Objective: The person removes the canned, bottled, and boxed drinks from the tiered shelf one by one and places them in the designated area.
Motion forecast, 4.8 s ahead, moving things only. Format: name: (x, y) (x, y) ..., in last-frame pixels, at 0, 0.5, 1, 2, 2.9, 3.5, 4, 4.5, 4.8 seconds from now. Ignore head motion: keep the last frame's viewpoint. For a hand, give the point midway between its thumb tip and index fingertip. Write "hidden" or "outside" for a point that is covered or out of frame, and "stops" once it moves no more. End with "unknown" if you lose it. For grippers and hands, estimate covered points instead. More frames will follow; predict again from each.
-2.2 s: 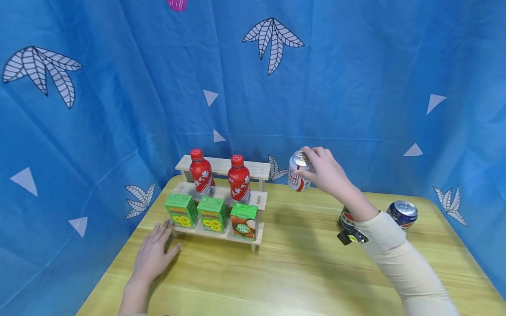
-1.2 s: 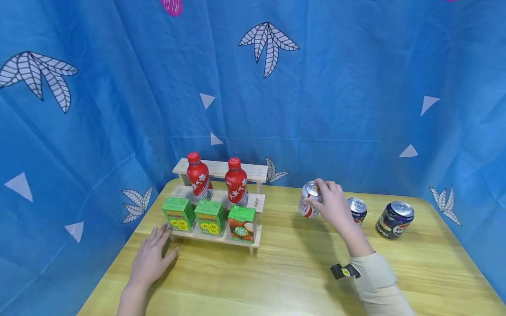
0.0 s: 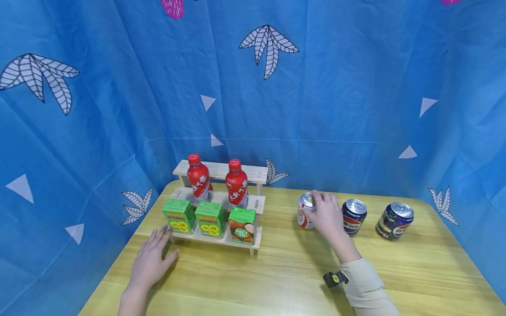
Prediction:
right hand: (308, 200) (309, 201) (310, 201) (294, 186) (250, 180) (237, 179) (236, 178) (237, 180) (241, 181)

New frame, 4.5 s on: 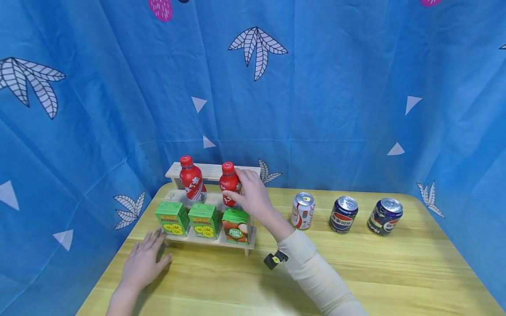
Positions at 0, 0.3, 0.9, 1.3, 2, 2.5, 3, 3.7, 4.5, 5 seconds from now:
red drink bottle: (230, 185) (234, 186) (255, 188) (271, 193) (308, 208) (332, 219) (354, 229) (372, 234) (378, 235) (378, 235)
right hand: (230, 180) (234, 182) (255, 184) (271, 188) (306, 203) (333, 214) (356, 224) (375, 228) (380, 228) (383, 227)

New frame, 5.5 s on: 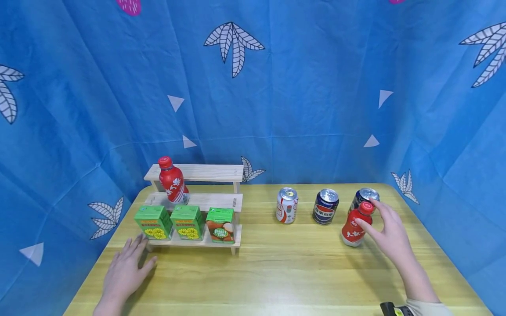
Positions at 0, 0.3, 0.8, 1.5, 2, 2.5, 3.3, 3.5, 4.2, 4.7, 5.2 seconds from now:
right hand: (364, 208) (356, 203) (335, 194) (287, 190) (253, 191) (225, 188) (186, 180) (180, 178) (173, 176) stops

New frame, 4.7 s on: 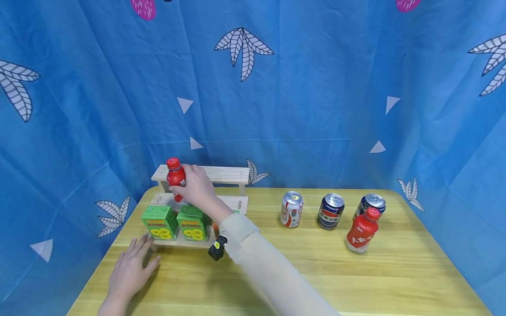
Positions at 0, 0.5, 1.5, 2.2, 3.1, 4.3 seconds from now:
red drink bottle: (177, 182) (178, 182) (197, 182) (217, 182) (246, 190) (285, 214)
right hand: (179, 177) (180, 177) (198, 177) (217, 177) (246, 186) (284, 210)

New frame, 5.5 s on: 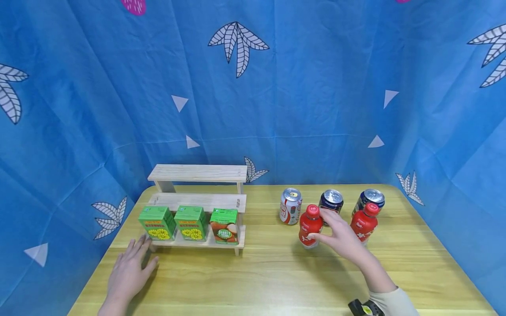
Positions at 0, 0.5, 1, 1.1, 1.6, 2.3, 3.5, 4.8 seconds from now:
right hand: (313, 221) (317, 221) (319, 220) (319, 220) (320, 220) (319, 217) (280, 207) (222, 218)

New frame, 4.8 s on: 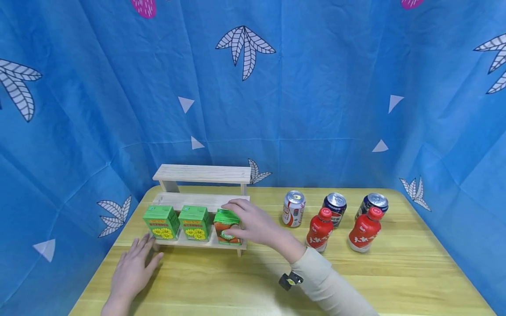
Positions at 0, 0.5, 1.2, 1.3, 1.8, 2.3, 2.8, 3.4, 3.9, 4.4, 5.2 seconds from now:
green and brown drink carton: (228, 227) (228, 227) (227, 228) (227, 228) (235, 232) (252, 236) (277, 242) (305, 246) (324, 251) (348, 255) (378, 263)
right hand: (225, 219) (223, 218) (223, 224) (223, 225) (231, 229) (246, 231) (271, 238) (298, 242) (319, 248) (342, 253) (372, 257)

